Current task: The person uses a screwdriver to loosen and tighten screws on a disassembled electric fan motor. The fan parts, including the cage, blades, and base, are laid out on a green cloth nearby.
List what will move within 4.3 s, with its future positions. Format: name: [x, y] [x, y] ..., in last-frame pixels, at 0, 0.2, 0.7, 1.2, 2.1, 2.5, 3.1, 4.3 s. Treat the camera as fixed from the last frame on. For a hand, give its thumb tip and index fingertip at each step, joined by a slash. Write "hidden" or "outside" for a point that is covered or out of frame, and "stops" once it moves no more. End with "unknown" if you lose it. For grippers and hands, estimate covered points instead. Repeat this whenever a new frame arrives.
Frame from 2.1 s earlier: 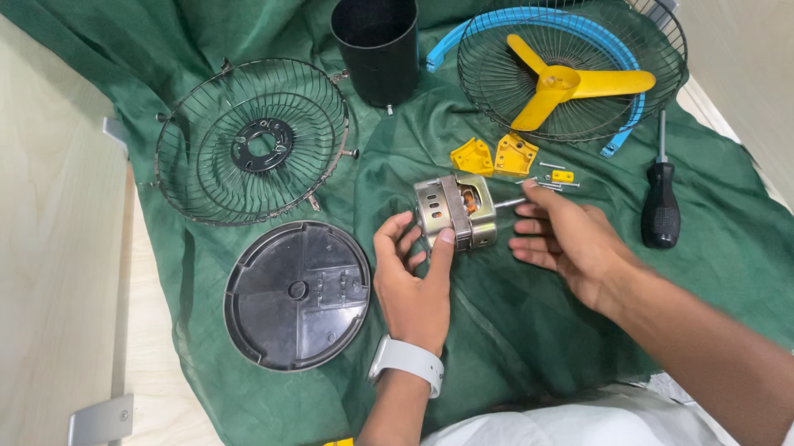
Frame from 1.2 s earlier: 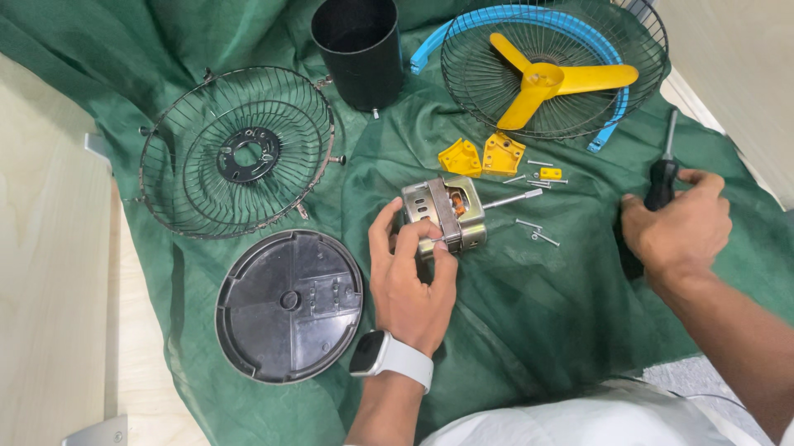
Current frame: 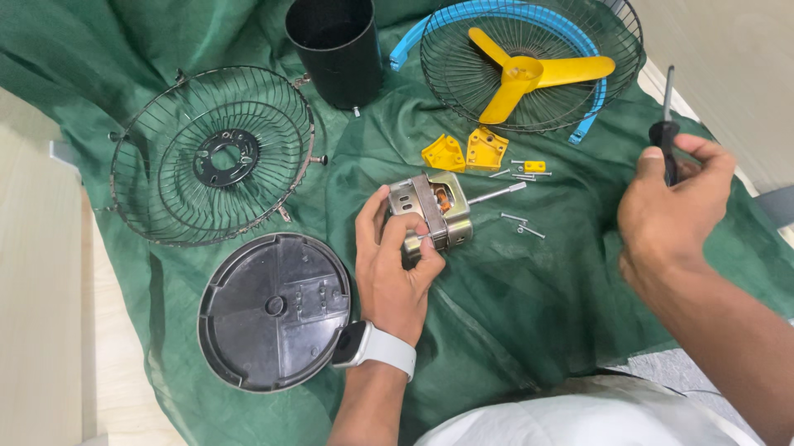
black-handled screwdriver: [665, 136] [614, 90] [537, 117] [539, 150] [557, 178] [555, 186] [552, 190] [548, 188]
left hand: [429, 247]/[423, 225] [430, 249]/[425, 226] [430, 248]/[424, 224] [428, 251]/[394, 182] [428, 242]/[401, 187] stops
right hand: [651, 154]/[683, 143] [629, 120]/[649, 108] [596, 144]/[595, 117] [611, 120]/[586, 131] [613, 145]/[630, 142] [609, 154]/[627, 148] [602, 157]/[621, 154] [593, 159]/[617, 148]

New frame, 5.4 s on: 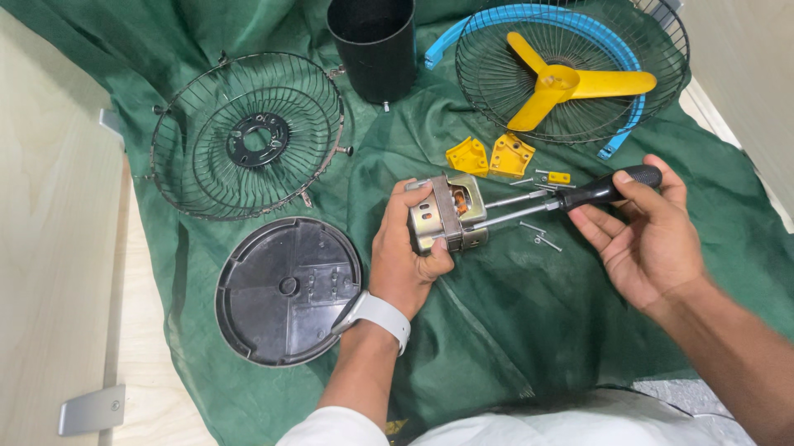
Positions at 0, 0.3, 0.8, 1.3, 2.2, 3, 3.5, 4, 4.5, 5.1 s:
right hand: [623, 179]/[645, 161] [624, 179]/[647, 160] [627, 179]/[645, 162] [624, 182]/[646, 157] [625, 197]/[650, 165] [635, 176]/[640, 165] [631, 176]/[640, 167] [630, 182]/[638, 173] [632, 184]/[641, 165] [640, 172]/[637, 166]

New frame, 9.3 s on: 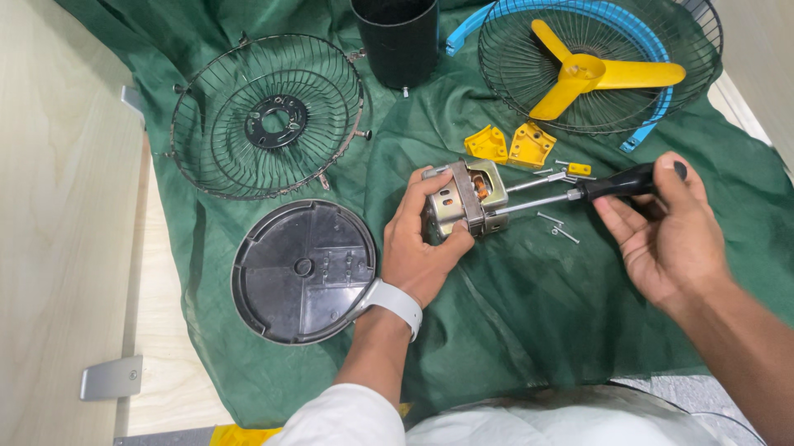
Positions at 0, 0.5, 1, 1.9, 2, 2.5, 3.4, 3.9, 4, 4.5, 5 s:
right hand: [667, 162]/[662, 159] [654, 166]/[659, 158] [649, 162]/[656, 157] [656, 162]/[666, 148] [656, 163]/[671, 141] [655, 158]/[678, 140] [658, 167]/[671, 148] [659, 167]/[674, 145] [660, 167]/[672, 147] [669, 166]/[670, 158] [662, 169]/[668, 154]

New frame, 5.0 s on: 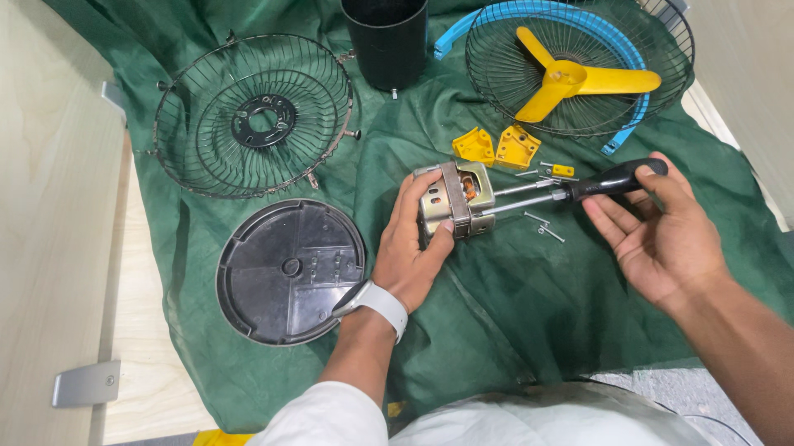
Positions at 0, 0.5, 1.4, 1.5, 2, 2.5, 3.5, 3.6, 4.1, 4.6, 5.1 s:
right hand: [643, 172]/[649, 159] [644, 166]/[653, 154] [642, 173]/[660, 148] [644, 176]/[660, 149] [647, 174]/[659, 153] [654, 165]/[658, 152] [656, 167]/[661, 154] [654, 165]/[660, 150] [655, 168]/[664, 149] [656, 162]/[667, 158] [652, 162]/[660, 159]

